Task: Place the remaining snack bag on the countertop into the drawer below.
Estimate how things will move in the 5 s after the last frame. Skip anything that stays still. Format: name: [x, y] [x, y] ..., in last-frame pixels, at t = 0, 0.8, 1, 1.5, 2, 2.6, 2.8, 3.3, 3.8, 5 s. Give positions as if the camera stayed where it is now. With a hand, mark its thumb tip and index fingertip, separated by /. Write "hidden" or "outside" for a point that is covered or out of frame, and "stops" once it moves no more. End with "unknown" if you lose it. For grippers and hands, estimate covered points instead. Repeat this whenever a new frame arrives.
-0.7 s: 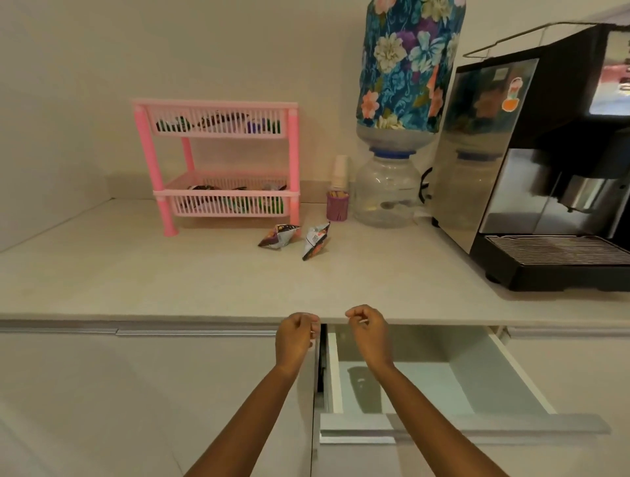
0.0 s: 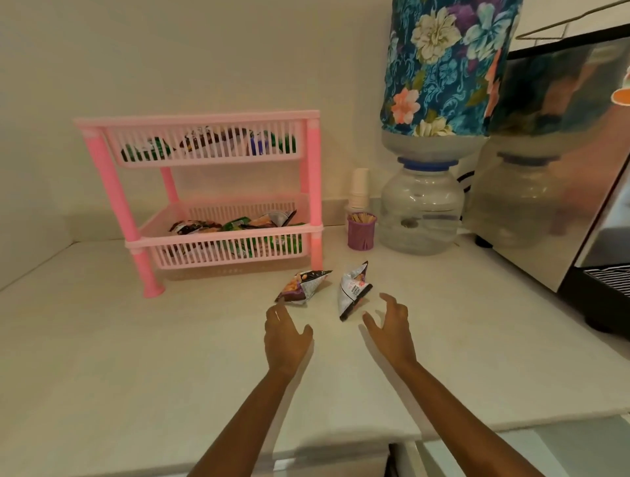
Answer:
silver and dark snack bag: [302, 285] [305, 280] [315, 285] [386, 307] [469, 330] [493, 344] [495, 347] [565, 373] outside outside
silver and dark snack bag: [352, 290] [347, 288] [350, 294] [432, 321] [595, 392] outside outside outside stops
left hand: [307, 323]/[280, 299] [298, 288]/[291, 278] [303, 296]/[301, 289] [367, 311]/[366, 302] [442, 337]/[435, 323] [458, 340]/[449, 333] [457, 343]/[451, 336] [496, 349]/[506, 344] [524, 365]/[517, 370] [487, 417]/[466, 381]
right hand: [366, 314]/[378, 294] [359, 289]/[359, 288] [364, 291]/[362, 293] [457, 321]/[449, 323] outside/[624, 400] [552, 462]/outside [521, 468]/[518, 473] [595, 373]/[602, 382] [605, 449]/[586, 413] outside

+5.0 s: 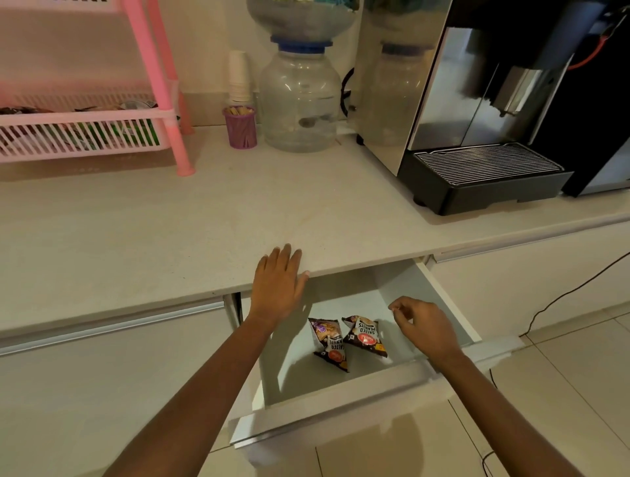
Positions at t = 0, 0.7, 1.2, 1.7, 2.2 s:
white drawer with metal handle: [364, 346] [364, 346] [364, 346] [346, 309] [336, 293]
left hand: [304, 269]/[296, 247] [349, 399]/[319, 325] [339, 385]/[321, 314] [324, 337]/[288, 260] [303, 299]/[280, 267]
right hand: [396, 308]/[389, 308] [367, 388]/[368, 339] [369, 389]/[367, 320] [344, 333]/[345, 259] [335, 297]/[335, 259]

